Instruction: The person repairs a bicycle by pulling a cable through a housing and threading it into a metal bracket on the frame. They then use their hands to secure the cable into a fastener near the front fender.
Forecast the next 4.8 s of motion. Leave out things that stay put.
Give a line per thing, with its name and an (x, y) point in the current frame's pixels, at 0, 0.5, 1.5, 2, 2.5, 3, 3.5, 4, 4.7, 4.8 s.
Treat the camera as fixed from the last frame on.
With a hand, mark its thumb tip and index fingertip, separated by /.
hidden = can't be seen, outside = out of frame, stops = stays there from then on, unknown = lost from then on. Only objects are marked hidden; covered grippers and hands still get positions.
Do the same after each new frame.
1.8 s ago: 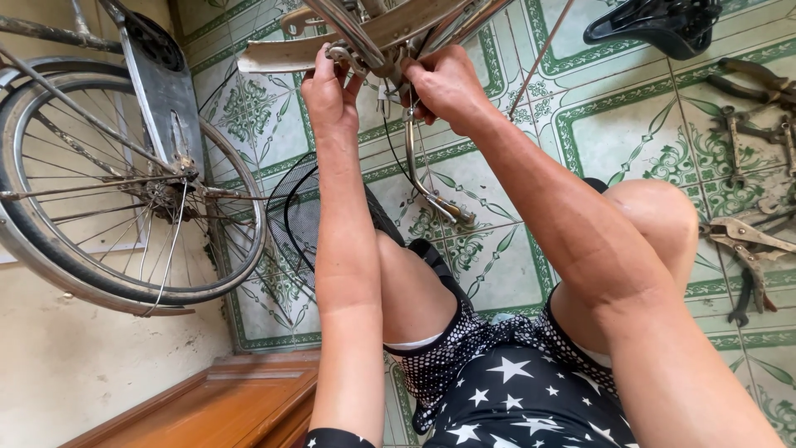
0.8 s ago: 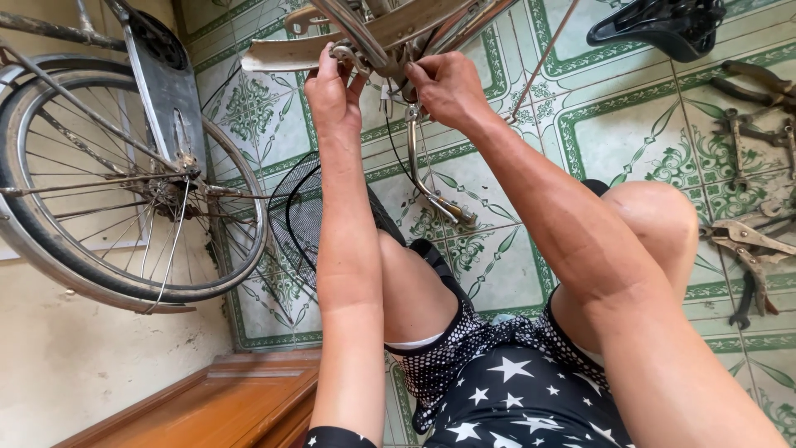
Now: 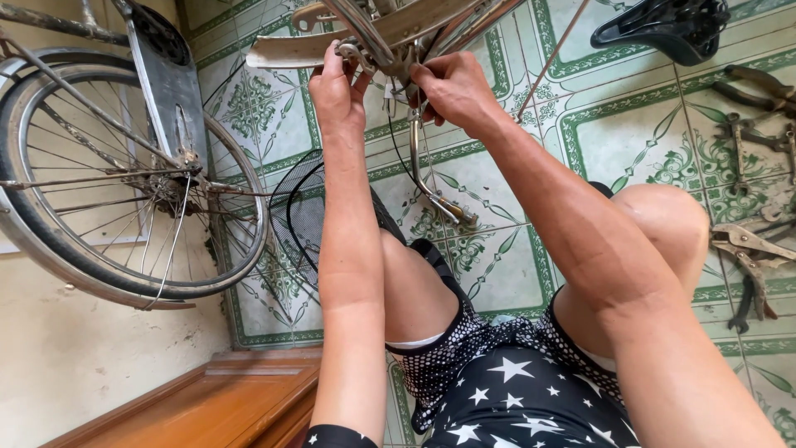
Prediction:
right hand: (414, 66)/(410, 85) (412, 64)/(409, 81) (421, 84)/(418, 93) (415, 67)/(412, 93) (413, 68)/(411, 90) (416, 73)/(413, 83) (417, 69)/(413, 90) (412, 61)/(408, 81) (416, 68)/(413, 82) (416, 69)/(414, 79)

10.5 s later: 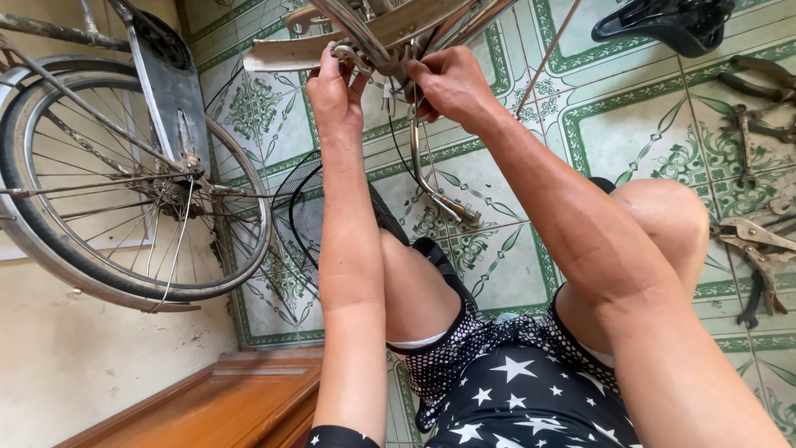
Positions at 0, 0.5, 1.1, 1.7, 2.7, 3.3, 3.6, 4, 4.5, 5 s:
right hand: (410, 59)/(407, 82) (409, 59)/(408, 82) (410, 67)/(411, 78) (408, 60)/(408, 84) (413, 61)/(416, 79) (410, 69)/(409, 91) (411, 58)/(408, 83) (410, 55)/(405, 75) (412, 64)/(411, 80) (418, 75)/(424, 83)

